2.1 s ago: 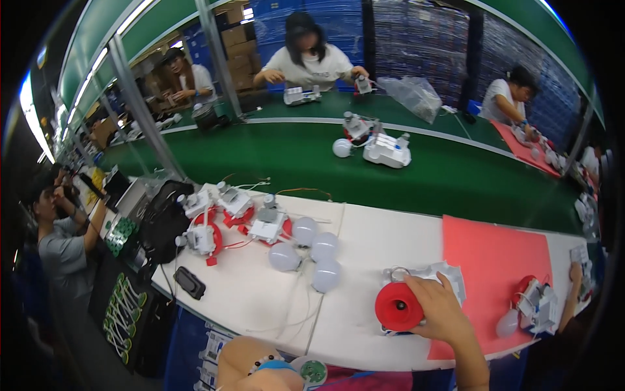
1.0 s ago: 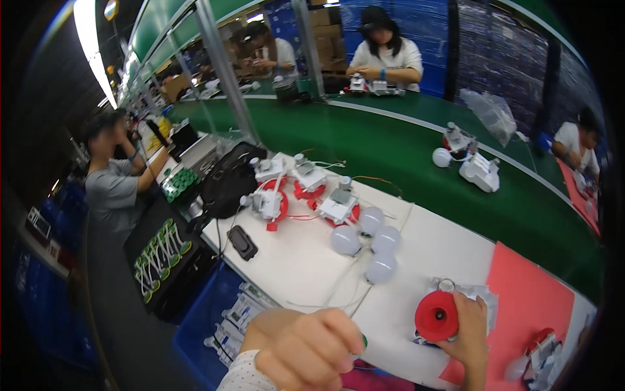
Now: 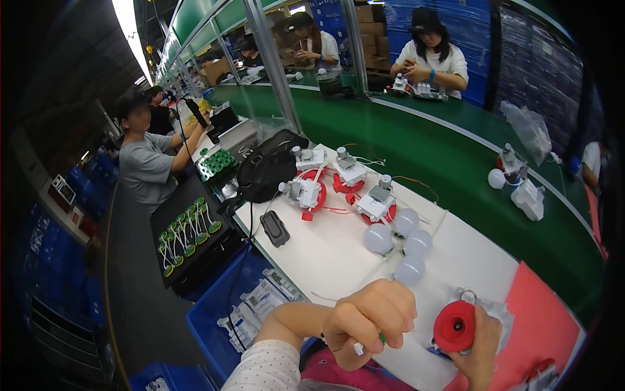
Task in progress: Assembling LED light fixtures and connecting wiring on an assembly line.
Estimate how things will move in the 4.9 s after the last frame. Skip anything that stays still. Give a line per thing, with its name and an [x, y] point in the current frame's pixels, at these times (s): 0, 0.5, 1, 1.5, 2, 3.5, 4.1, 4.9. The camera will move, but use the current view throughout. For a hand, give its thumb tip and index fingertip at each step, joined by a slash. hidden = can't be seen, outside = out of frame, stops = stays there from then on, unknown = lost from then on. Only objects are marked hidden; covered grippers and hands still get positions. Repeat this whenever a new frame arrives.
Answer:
white and blue plastic housing with red round top: [469, 326] [471, 325] [459, 326] [460, 326] [461, 326] [480, 331] [470, 350] [468, 349]
left hand: [360, 341]/[375, 345] [402, 330]/[413, 332] [418, 283]/[424, 287] [431, 291]/[431, 296] [426, 284]/[428, 287] [441, 317]/[441, 316] [437, 329]/[439, 327] [424, 329]/[423, 330]
right hand: [446, 347]/[479, 307] [448, 347]/[482, 306] [452, 340]/[477, 304] [452, 341]/[475, 305] [450, 339]/[476, 303] [453, 355]/[502, 353] outside/[487, 388] outside/[486, 380]

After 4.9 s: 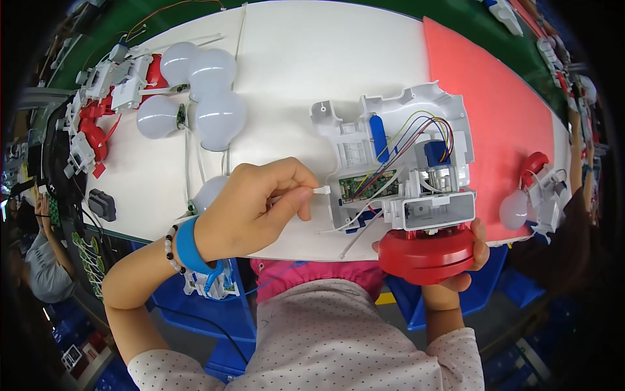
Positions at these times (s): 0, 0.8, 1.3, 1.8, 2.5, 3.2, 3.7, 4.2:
white LED bulb with wire: [211, 195] [216, 204] hidden hidden hidden [187, 205] stops
right hand: [456, 297]/[474, 238] [455, 292]/[468, 239] [439, 280]/[467, 243] [436, 280]/[466, 237] [466, 259]/[484, 221] [463, 251]/[483, 210] [447, 241]/[484, 237] [431, 234]/[481, 242]

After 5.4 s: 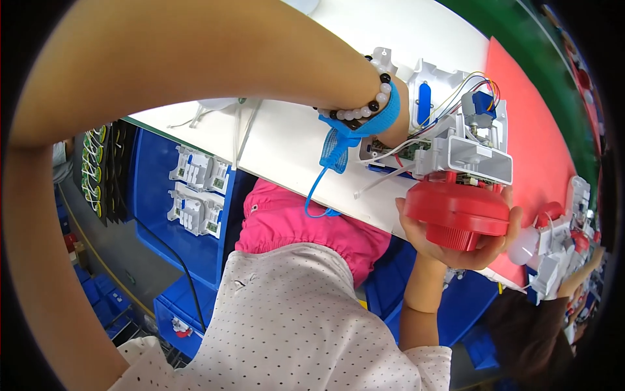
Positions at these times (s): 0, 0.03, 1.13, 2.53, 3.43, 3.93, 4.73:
left hand: [385, 141]/[364, 116] [384, 141]/[363, 117] [385, 143]/[368, 121] [382, 143]/[362, 118] [390, 143]/[367, 129] [385, 138]/[362, 117] [379, 140]/[358, 121]
right hand: [435, 202]/[507, 232] [439, 205]/[507, 234] [434, 201]/[507, 229] [405, 197]/[509, 222] [451, 202]/[509, 231] [475, 246]/[509, 216] [473, 255]/[504, 220]

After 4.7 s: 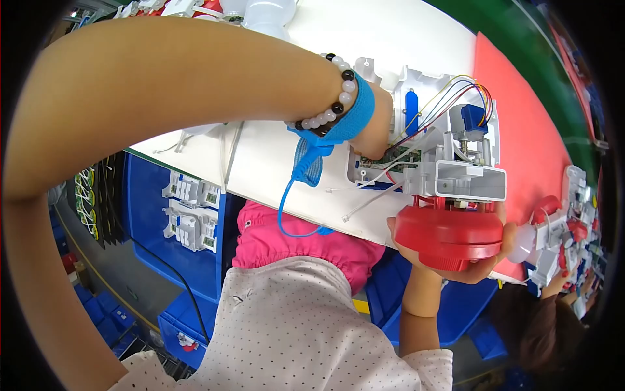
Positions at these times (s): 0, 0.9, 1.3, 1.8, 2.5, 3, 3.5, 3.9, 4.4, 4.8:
white and blue plastic housing with red round top: [441, 171] [442, 167] [439, 169] [439, 172] [440, 171] [458, 154] [416, 116] [421, 121] [437, 131] [552, 74]
white LED bulb with wire: [200, 129] hidden hidden hidden [198, 96] [198, 102] [199, 118] [196, 111] [187, 110] [161, 81]
left hand: [367, 151]/[345, 133] [377, 160]/[353, 140] [364, 154]/[346, 142] [358, 159]/[332, 150] [356, 162]/[341, 141] [357, 144]/[336, 133] [300, 157]/[310, 143] [308, 156]/[306, 146] [296, 150]/[295, 141] [243, 110]/[247, 103]
right hand: [467, 265]/[498, 228] [392, 228]/[487, 239] [382, 233]/[480, 244] [422, 254]/[492, 228] [445, 261]/[490, 234] [397, 209]/[530, 179] [380, 199]/[400, 104] [449, 208]/[440, 94] [446, 203]/[449, 106] [479, 223]/[542, 72]

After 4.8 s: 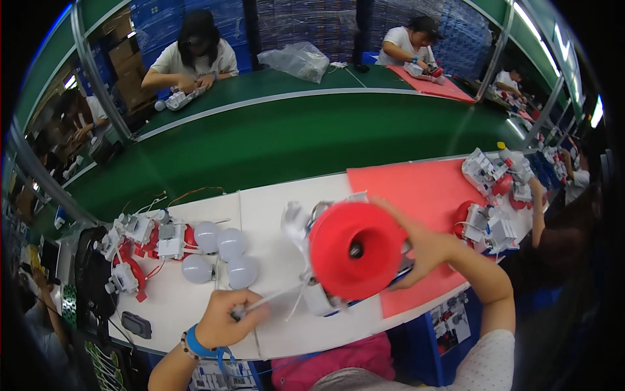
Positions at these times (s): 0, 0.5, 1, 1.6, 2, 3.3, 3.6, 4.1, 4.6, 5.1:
white and blue plastic housing with red round top: [350, 252] [385, 91] [273, 79] [289, 128] [302, 134] [268, 152] stops
white LED bulb with wire: [263, 288] [313, 250] [271, 134] [265, 138] [396, 117] stops
left hand: [264, 311]/[263, 307] [298, 257]/[269, 214] [374, 291]/[377, 268] [374, 295]/[376, 275] unknown
right hand: [395, 289]/[374, 202] [436, 183]/[419, 76] [310, 109]/[309, 46] [319, 152]/[322, 108] [333, 156]/[332, 111] [272, 276]/[251, 255] [277, 280]/[257, 264] [277, 283]/[251, 268] stops

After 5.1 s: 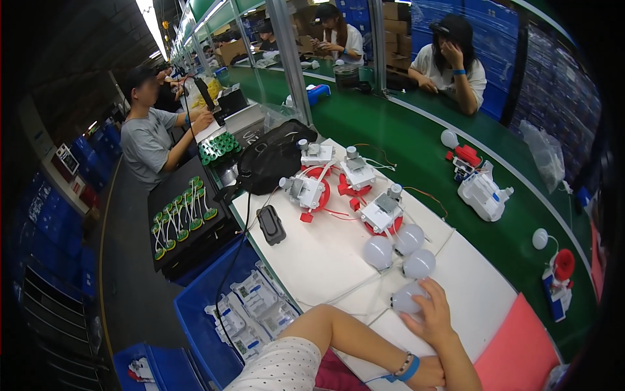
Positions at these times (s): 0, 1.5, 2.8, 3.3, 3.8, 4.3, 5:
white LED bulb with wire: [410, 298] [483, 308] [506, 281] [481, 362] [474, 340] [493, 344] [495, 332]
left hand: outside/[438, 384] [455, 319]/[474, 285] [445, 329]/[444, 336] [440, 339]/[437, 341] [435, 339]/[429, 341] [441, 353]/[435, 349] [443, 347]/[435, 344]
right hand: [407, 315]/[415, 293] [473, 319]/[498, 292] [501, 308]/[488, 304] [450, 325]/[451, 323] [438, 318]/[440, 324] [445, 328]/[447, 324] [460, 316]/[457, 317]

